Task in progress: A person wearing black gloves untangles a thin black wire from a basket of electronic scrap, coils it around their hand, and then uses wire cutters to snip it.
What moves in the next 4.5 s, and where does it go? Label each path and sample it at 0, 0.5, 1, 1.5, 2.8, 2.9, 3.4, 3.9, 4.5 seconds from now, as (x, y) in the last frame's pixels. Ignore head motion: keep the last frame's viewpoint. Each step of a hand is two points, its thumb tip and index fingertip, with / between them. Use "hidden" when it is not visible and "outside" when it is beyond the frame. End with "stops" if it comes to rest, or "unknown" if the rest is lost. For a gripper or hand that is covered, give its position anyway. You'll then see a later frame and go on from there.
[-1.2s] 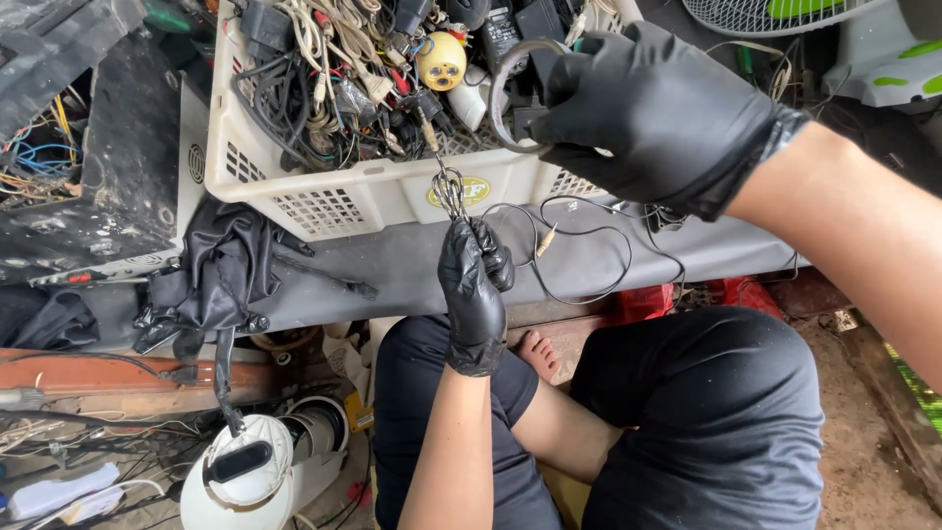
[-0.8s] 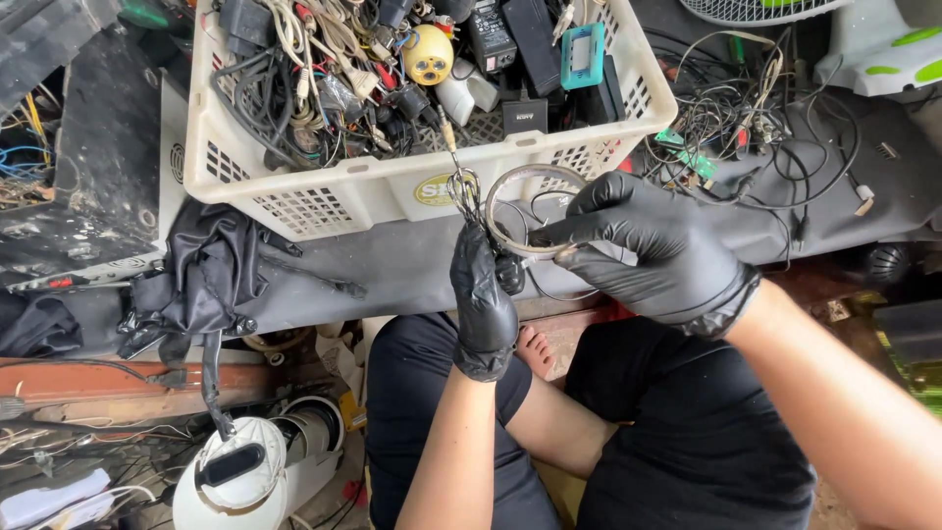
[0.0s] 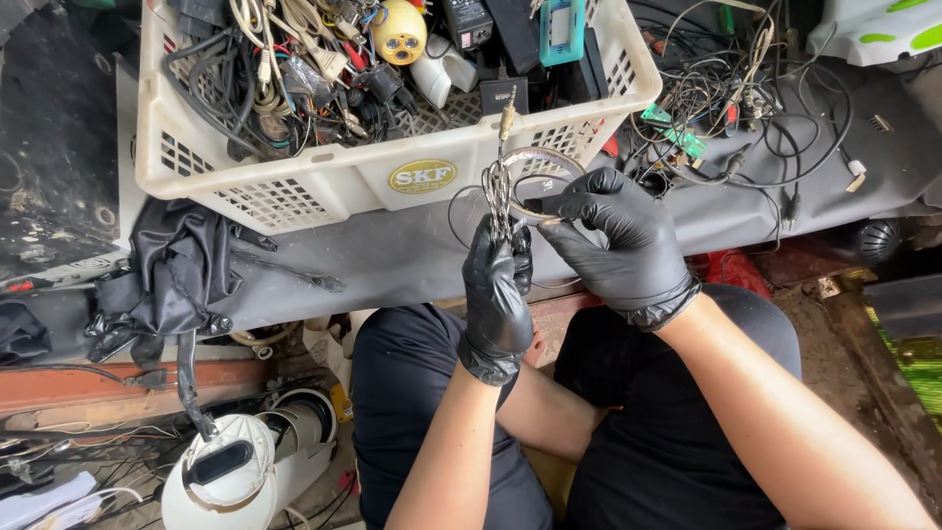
thin black cable with gold plugs: (499, 206) (503, 204) (506, 208) (528, 218) (534, 223) (539, 205) (532, 209) (550, 206) (580, 222)
roll of clear tape: (539, 185) (539, 187) (537, 191) (537, 192) (533, 208) (535, 221) (586, 247) (603, 250) (620, 209)
left hand: (511, 243)/(500, 213) (526, 242)/(515, 214) (499, 240)/(524, 252) (514, 239)/(518, 280) (525, 251)/(547, 252) (522, 250)/(550, 249) (527, 251)/(537, 250) (555, 246)/(547, 230) (578, 252)/(574, 244)
right hand: (542, 215)/(545, 209) (540, 219)/(545, 214) (545, 221)/(547, 217) (546, 218)/(549, 213) (569, 258)/(562, 240) (570, 269)/(575, 250) (592, 266)/(590, 257) (620, 257)/(627, 250) (647, 217)/(674, 226)

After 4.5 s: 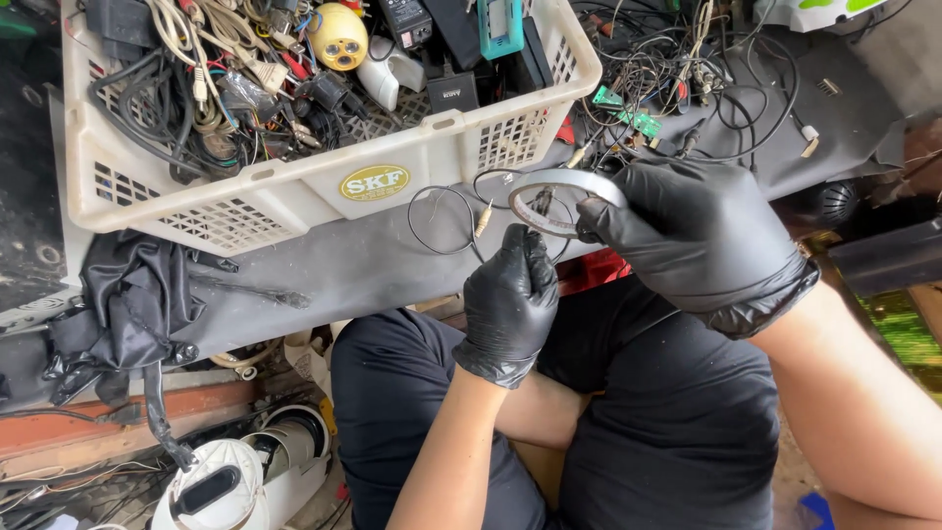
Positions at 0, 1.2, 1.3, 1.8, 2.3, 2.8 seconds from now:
thin black cable with gold plugs: (536, 218) (523, 238) (545, 254) (566, 272) (545, 264) (482, 211)
roll of clear tape: (567, 203) (576, 238) (574, 238) (539, 222) (507, 217) (536, 256)
left hand: (537, 248)/(533, 240) (503, 274)/(501, 301) (520, 273)/(513, 321) (553, 298)/(551, 298) (545, 276)/(540, 260) (485, 248)/(496, 249)
right hand: (594, 210)/(622, 216) (583, 230)/(578, 200) (617, 232)/(572, 194) (541, 241)/(521, 217) (517, 240)/(514, 223) (541, 314)/(554, 283)

